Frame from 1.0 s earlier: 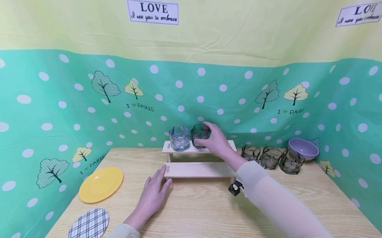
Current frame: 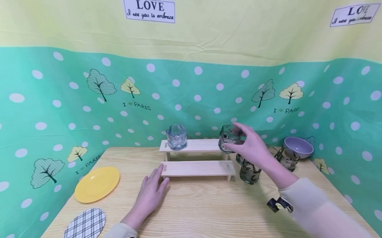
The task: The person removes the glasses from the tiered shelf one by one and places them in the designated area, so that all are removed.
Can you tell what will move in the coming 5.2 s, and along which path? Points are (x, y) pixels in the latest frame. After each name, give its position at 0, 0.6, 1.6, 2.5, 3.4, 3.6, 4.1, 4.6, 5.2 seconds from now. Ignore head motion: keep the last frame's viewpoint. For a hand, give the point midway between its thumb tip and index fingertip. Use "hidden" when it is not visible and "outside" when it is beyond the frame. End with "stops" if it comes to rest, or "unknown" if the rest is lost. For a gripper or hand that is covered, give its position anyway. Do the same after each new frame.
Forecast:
smoky dark glass tumbler: (230, 139) (256, 142) (277, 162) (272, 170) stops
right hand: (227, 134) (253, 138) (275, 157) (271, 167) (270, 160) (263, 150) (226, 139) (195, 132) (178, 131)

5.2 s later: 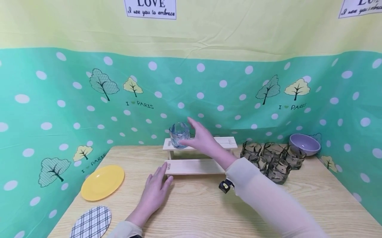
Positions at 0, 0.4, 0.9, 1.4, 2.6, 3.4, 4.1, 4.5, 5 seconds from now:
clear bluish glass tumbler: (180, 135) (180, 136) (180, 135) (184, 136) (249, 142) (297, 152) (312, 165) (308, 173) (304, 175)
right hand: (181, 129) (177, 130) (177, 129) (180, 130) (247, 135) (297, 144) (315, 158) (311, 165) (307, 168)

